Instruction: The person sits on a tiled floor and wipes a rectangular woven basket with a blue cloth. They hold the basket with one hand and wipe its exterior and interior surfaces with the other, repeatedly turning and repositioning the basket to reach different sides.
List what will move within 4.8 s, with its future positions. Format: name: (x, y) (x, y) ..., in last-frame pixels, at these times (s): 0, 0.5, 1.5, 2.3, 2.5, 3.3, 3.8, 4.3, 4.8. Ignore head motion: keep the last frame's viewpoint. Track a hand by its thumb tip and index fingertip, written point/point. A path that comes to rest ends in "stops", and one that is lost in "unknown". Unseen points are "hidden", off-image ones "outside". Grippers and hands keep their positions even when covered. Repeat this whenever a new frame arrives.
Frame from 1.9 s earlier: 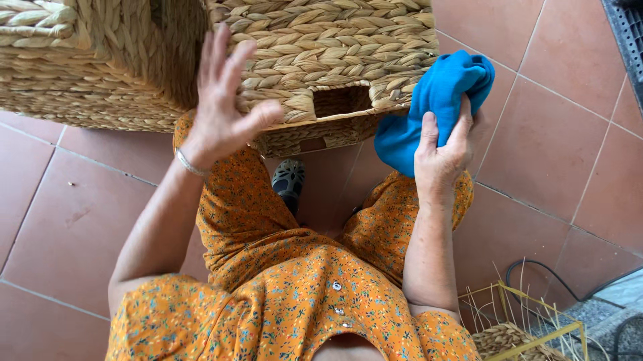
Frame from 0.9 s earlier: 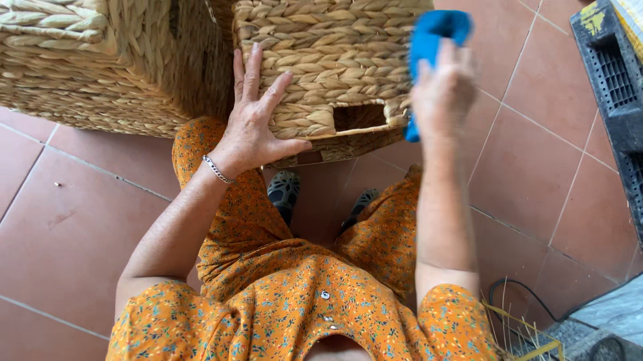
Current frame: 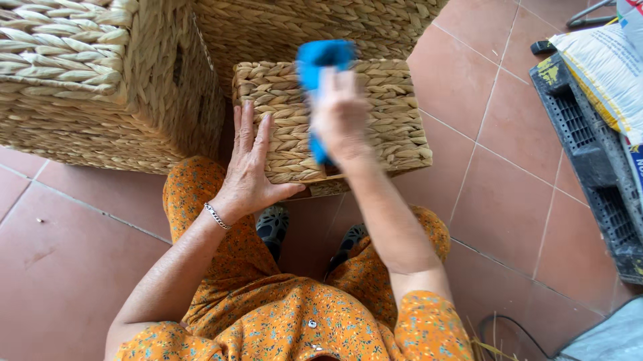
small rectangular woven basket: (330, 122) (327, 124) (312, 150) (366, 153) (343, 155) (297, 152) (341, 160) (351, 172) (353, 172)
blue cloth: (321, 85) (407, 85) (402, 190) (414, 181) (368, 178) (412, 181) (433, 187) (317, 165) (396, 150)
left hand: (300, 190)/(265, 112) (300, 193)/(264, 114) (256, 182)/(234, 138) (265, 165)/(263, 136) (256, 140)/(258, 132) (223, 151)/(219, 136) (280, 164)/(255, 149) (276, 160)/(258, 143) (275, 156)/(264, 141)
right hand: (318, 93)/(324, 75) (399, 85)/(414, 65) (397, 177)/(399, 160) (412, 182)/(427, 168) (361, 178)/(378, 162) (419, 175)/(432, 173) (434, 180)/(456, 180) (322, 170)/(324, 163) (391, 146)/(404, 142)

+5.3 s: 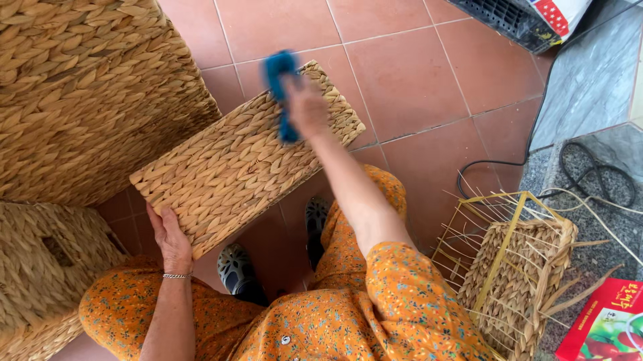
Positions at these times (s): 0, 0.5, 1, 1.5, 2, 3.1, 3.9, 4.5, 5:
small rectangular woven basket: (246, 160) (253, 150) (254, 147) (261, 143) (250, 147) (251, 152) (252, 146) (249, 147) (247, 149)
blue cloth: (283, 88) (165, 165) (327, 77) (221, 181) (280, 132) (153, 185) (167, 190) (308, 109) (232, 157)
left hand: (164, 207)/(147, 202) (161, 202)/(147, 198) (170, 199)/(154, 192) (165, 200)/(153, 191) (160, 198)/(146, 193) (162, 198)/(151, 192) (158, 199)/(152, 190) (163, 197)/(151, 190) (160, 201)/(146, 196)
right hand: (286, 99)/(285, 79) (196, 180)/(173, 168) (313, 85)/(326, 61) (237, 184)/(227, 172) (265, 163)/(280, 124) (188, 203)/(160, 180) (200, 200)/(182, 182) (286, 129)/(310, 104) (249, 171)/(234, 157)

